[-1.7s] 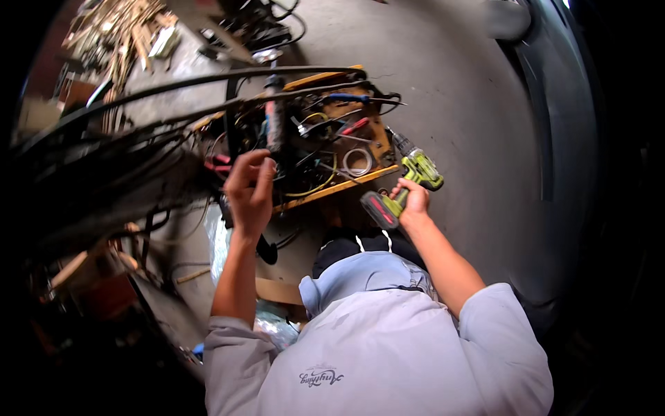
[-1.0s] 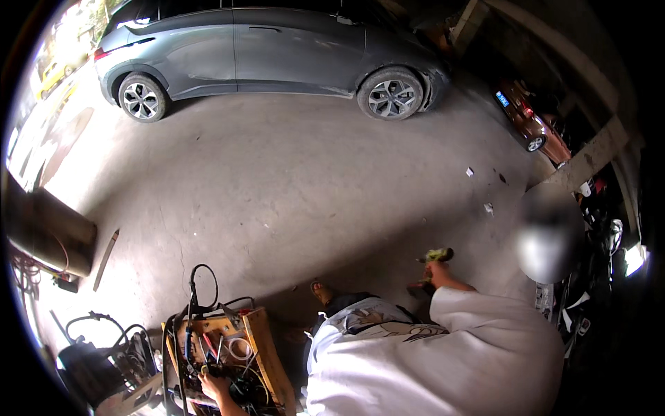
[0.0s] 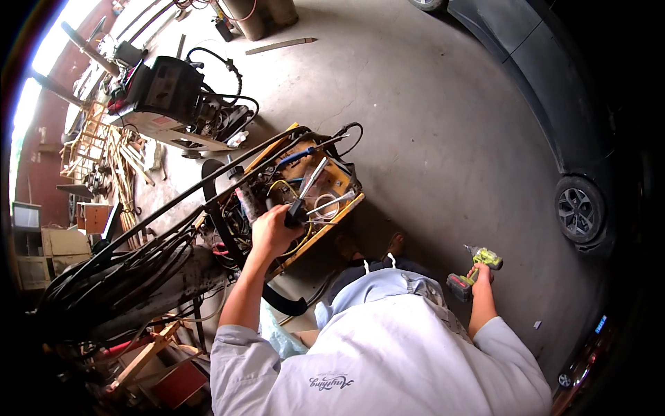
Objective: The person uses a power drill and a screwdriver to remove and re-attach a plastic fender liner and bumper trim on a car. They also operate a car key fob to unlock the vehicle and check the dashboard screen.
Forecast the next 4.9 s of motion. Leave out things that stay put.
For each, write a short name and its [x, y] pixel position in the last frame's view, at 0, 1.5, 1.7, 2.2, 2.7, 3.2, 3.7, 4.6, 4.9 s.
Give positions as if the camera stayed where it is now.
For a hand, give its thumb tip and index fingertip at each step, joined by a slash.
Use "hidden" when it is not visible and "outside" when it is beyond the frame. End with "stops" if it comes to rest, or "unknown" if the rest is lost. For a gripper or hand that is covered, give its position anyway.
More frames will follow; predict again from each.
green cordless drill: [481, 263] [464, 363] [462, 368] [515, 351] [573, 317] [582, 301] [581, 291] [557, 276] [550, 266]
long flat screwdriver with red-black handle: [310, 189] [556, 257] [569, 273] [573, 272] [555, 254] [586, 258] [558, 301] [551, 278] [548, 267]
T-handle socket wrench with black grip: [301, 194] [546, 250] [562, 267] [567, 267] [545, 251] [580, 259] [552, 303] [547, 280] [544, 268]
left hand: [299, 229]/[293, 212] [539, 265]/[536, 267] [558, 278]/[555, 279] [563, 277]/[560, 277] [543, 260]/[541, 259] [578, 266]/[575, 263] [554, 309]/[549, 312] [549, 283]/[547, 286] [545, 273]/[543, 274]
right hand: [477, 263]/[477, 265] [439, 356]/[440, 359] [438, 364]/[439, 367] [493, 352]/[489, 355] [559, 319]/[558, 323] [572, 300]/[571, 300] [573, 292]/[572, 294] [550, 285]/[551, 279] [543, 272]/[544, 265]

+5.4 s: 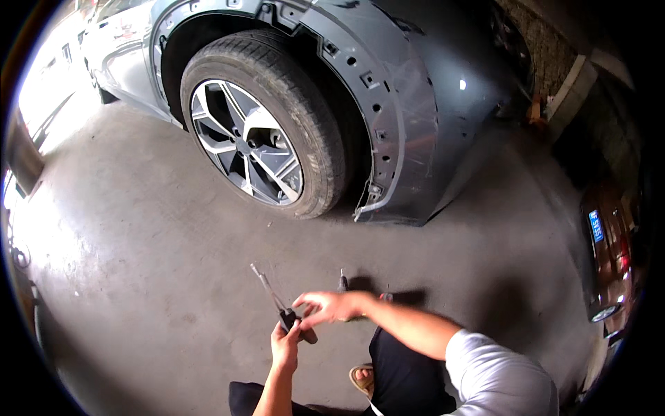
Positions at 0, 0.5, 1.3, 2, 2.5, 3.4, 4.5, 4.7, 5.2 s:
long flat screwdriver with red-black handle: [281, 306] [279, 306] [316, 313] [316, 320] stops
T-handle socket wrench with black grip: [282, 311] [271, 311] [264, 316] [260, 316] [248, 352] [252, 361] [268, 360] [274, 354] [388, 284]
left hand: [298, 321]/[299, 322] [285, 324]/[287, 326] [276, 329]/[272, 336] [262, 331]/[273, 339] [223, 332]/[240, 330] [203, 341]/[213, 353] [218, 335]/[224, 349] [225, 334]/[234, 340] [308, 335]/[299, 333]
right hand: [302, 325]/[296, 307] [288, 304]/[285, 317] [316, 330]/[322, 315] [282, 326]/[278, 306] [279, 382]/[267, 352] [274, 369]/[281, 358] [277, 372]/[274, 373] [281, 359]/[284, 363] [389, 289]/[393, 292]

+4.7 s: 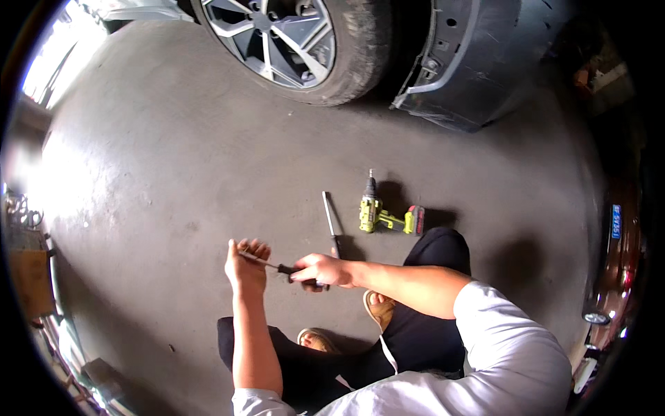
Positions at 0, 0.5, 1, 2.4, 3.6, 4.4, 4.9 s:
green cordless drill: [376, 214] [376, 214] [378, 213] [470, 144] [418, 101] [422, 115] [425, 119]
T-handle socket wrench with black grip: [281, 268] [417, 195] [442, 207] stops
left hand: [225, 243]/[237, 250] [323, 245]/[312, 242] [331, 242]/[321, 235] [423, 73]/[432, 71] [435, 85]/[435, 69] [425, 85]/[432, 66] [429, 71]/[433, 64]
right hand: [289, 275]/[292, 280] [417, 200]/[421, 205] [378, 223]/[383, 205] [435, 209]/[451, 187] [406, 173]/[434, 151] [395, 169]/[409, 160] [400, 173]/[414, 163]

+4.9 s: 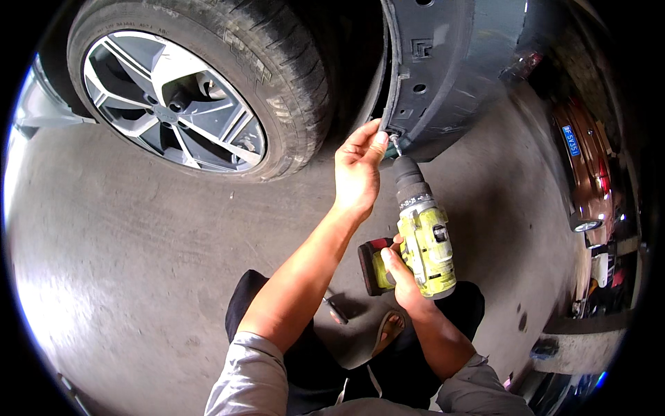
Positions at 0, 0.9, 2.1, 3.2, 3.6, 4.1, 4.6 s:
green cordless drill: [421, 246] [420, 248] [421, 252] [378, 258] stops
long flat screwdriver with red-black handle: [332, 305] [332, 305] [332, 305] [332, 305] [328, 294] [305, 309] [410, 234]
small metal screw: [394, 138] [396, 155] hidden hidden hidden hidden [398, 223]
left hand: [385, 134]/[386, 120] [396, 137]/[392, 145] [355, 172]/[355, 171] [330, 235]/[330, 237] [351, 230]/[347, 235] [378, 231]/[378, 234] [389, 215]/[391, 229]
right hand: [384, 255]/[394, 238] [379, 256]/[390, 243] [412, 279]/[417, 270] [371, 275]/[387, 259] [320, 307]/[321, 295] [287, 318]/[290, 309] [387, 247]/[399, 243]

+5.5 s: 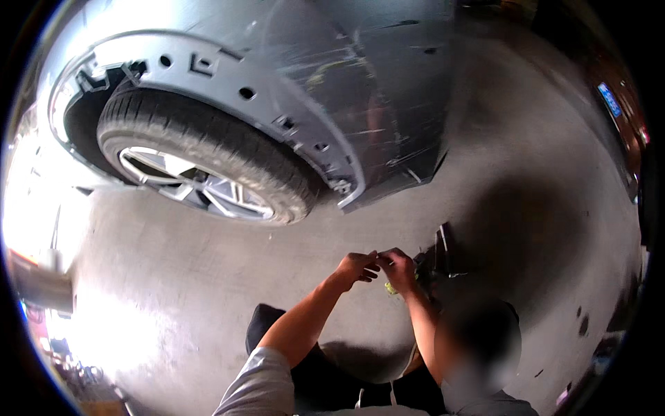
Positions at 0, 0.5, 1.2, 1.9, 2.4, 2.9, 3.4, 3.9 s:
left hand: [371, 258]/[372, 266] [309, 278]/[310, 281] unknown
right hand: [372, 262]/[375, 259] [381, 288]/[387, 289] unknown

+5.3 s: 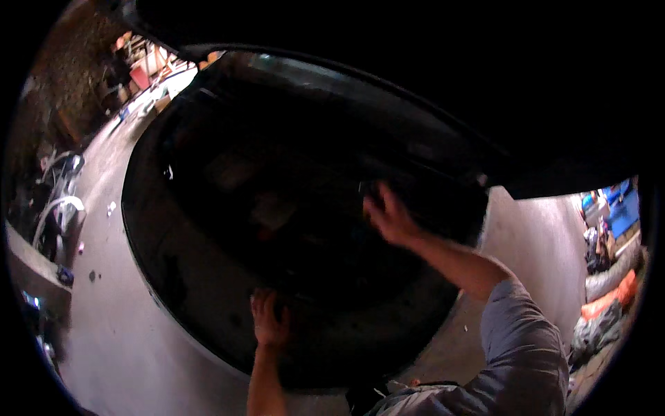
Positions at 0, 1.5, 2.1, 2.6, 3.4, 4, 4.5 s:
black car key fob: [370, 191] hidden [529, 176] [529, 183] [488, 110] [479, 140] [485, 151]
gray car driver's door: hidden [448, 121] [448, 121] [454, 110] [482, 80] [516, 238] [521, 179]
left hand: [286, 309]/[275, 294] [473, 248]/[467, 247] [485, 151]/[479, 146] [473, 123]/[469, 124] [496, 119]/[491, 119] [504, 192]/[503, 198] [486, 146]/[478, 148]
right hand: [371, 199]/[376, 184] [545, 351]/[539, 355] [532, 176]/[532, 180] [527, 180]/[527, 182] [490, 110]/[488, 111] [481, 139]/[478, 141] [488, 149]/[481, 152]

